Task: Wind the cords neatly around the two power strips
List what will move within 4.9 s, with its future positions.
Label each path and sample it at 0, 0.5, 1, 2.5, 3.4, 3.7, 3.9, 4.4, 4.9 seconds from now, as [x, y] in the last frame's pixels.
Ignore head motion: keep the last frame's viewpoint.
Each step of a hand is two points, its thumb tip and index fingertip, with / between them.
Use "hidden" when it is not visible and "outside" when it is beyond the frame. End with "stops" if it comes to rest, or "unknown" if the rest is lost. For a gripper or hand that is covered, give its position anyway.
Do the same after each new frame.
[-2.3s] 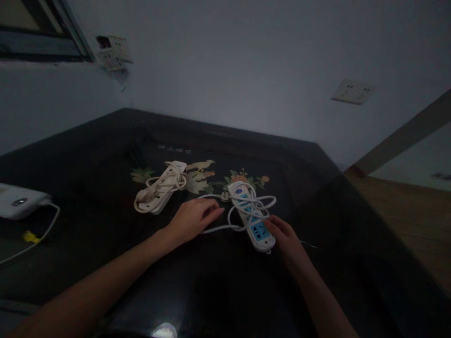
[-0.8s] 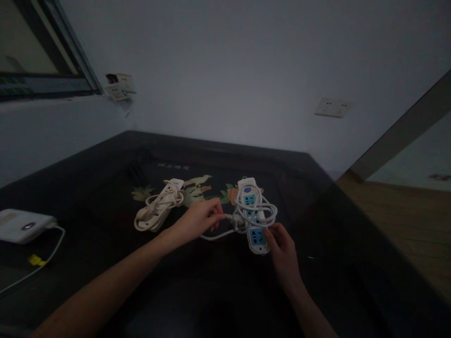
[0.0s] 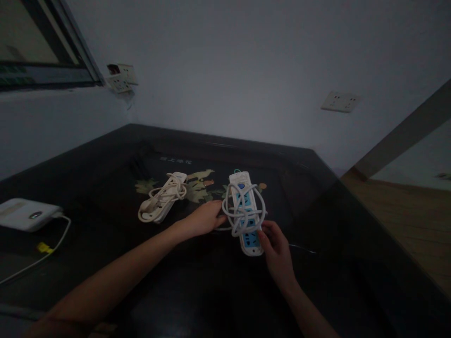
white power strip with blue sockets and cord: [246, 213] [255, 210] [238, 222] [253, 214] [306, 209] [307, 211] [306, 213] [301, 210] [284, 208]
left hand: [228, 217]/[232, 214] [227, 211]/[236, 217] [224, 241]/[229, 242] [202, 177]/[199, 181] [169, 154]/[172, 156] [160, 151]/[164, 152] [149, 145]/[153, 147] [220, 209]/[222, 212] [224, 212]/[222, 219]
right hand: [256, 229]/[256, 227] [268, 226]/[263, 223] [258, 233]/[249, 231] [273, 228]/[266, 220] [330, 231]/[319, 217] [330, 233]/[319, 220] [330, 235]/[316, 221] [312, 234]/[300, 218] [312, 226]/[292, 223]

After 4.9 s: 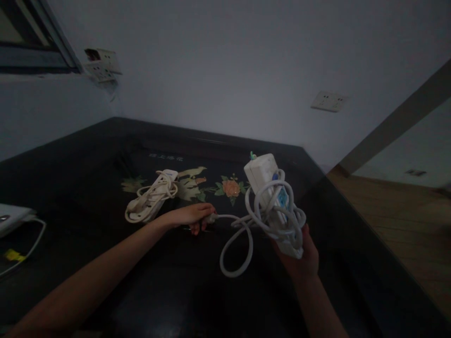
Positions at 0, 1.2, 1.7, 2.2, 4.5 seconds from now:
white power strip with blue sockets and cord: [276, 205] [273, 205] [247, 236] [240, 245] [326, 203]
left hand: [217, 210]/[215, 217] [230, 220]/[230, 225] unknown
right hand: [302, 222]/[283, 220] [293, 222]/[280, 221] [283, 244]/[264, 231] [274, 247]/[260, 237] unknown

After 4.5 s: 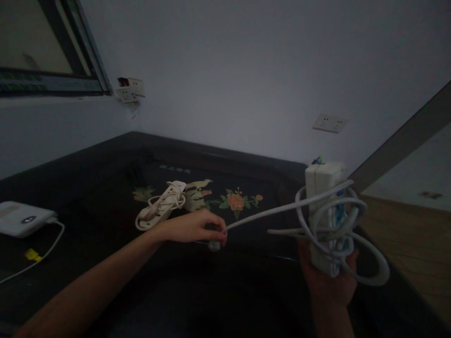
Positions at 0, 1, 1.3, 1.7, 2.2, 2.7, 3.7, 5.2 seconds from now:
white power strip with blue sockets and cord: [327, 219] [249, 226] [227, 244] [217, 258] [212, 260] [223, 247] [213, 259] [211, 254]
left hand: [227, 238]/[226, 245] [197, 178]/[200, 176] [207, 186]/[210, 181] [219, 195]/[221, 187] [232, 215]/[234, 209] [227, 215]/[230, 203] [234, 220]/[238, 215] [225, 273]/[220, 257]

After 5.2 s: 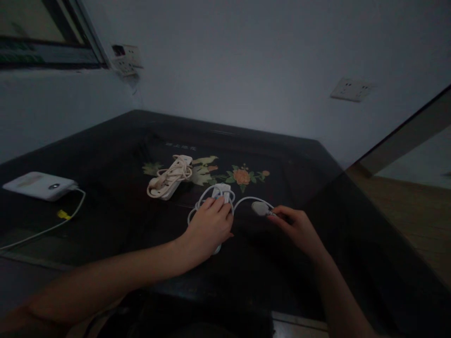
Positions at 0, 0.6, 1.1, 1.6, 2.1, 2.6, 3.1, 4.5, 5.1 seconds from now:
white power strip with blue sockets and cord: [218, 217] [218, 217] [213, 217] [213, 219] [213, 222] [213, 222] [212, 227] [211, 231] [214, 232]
left hand: [231, 232]/[226, 220] [223, 221]/[223, 223] [199, 225]/[205, 218] [205, 218]/[209, 215] [209, 217]/[215, 213] [209, 209]/[214, 209] [214, 222]/[220, 222] [219, 236]/[226, 222] [215, 231]/[222, 217]
right hand: [268, 215]/[269, 220] [305, 204]/[300, 206] [308, 208]/[309, 204] [251, 235]/[251, 235] [234, 234]/[229, 234] [242, 228]/[236, 225] [236, 228]/[230, 226] [230, 233]/[225, 233] [241, 228]/[237, 228]

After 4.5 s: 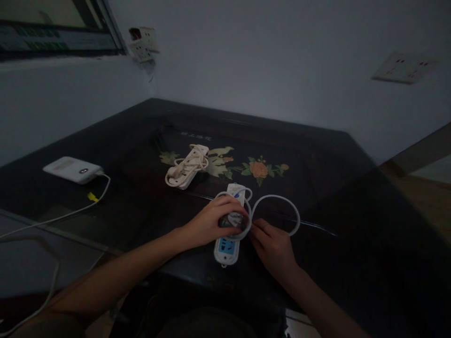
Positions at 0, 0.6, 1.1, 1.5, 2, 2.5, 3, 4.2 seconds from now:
white power strip with blue sockets and cord: [230, 224] [233, 226] [233, 226] [238, 229] [246, 231] [250, 234] [250, 235] [263, 242]
left hand: [239, 231]/[247, 217] [234, 225]/[242, 212] [222, 214]/[226, 199] [178, 182]/[175, 172] [144, 174]/[141, 168] [162, 209]/[162, 199] [241, 226]/[247, 217] [259, 244]/[261, 241]
right hand: [250, 228]/[244, 228] [264, 225]/[259, 224] [239, 230]/[241, 213] [247, 235]/[248, 216] [267, 237]/[267, 214] [268, 232]/[268, 209] [260, 222]/[265, 205] [278, 220]/[275, 215]

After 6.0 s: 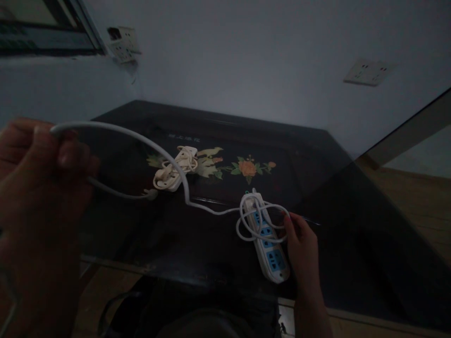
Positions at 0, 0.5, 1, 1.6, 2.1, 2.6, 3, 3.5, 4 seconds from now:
white power strip with blue sockets and cord: [265, 237] [266, 237] [265, 236] [263, 230] [263, 224] [269, 226] [268, 233] [289, 231] [302, 223]
right hand: [284, 216]/[281, 216] [286, 216]/[282, 215] [281, 219]/[279, 214] [261, 238]/[281, 214] [264, 242]/[276, 217] unknown

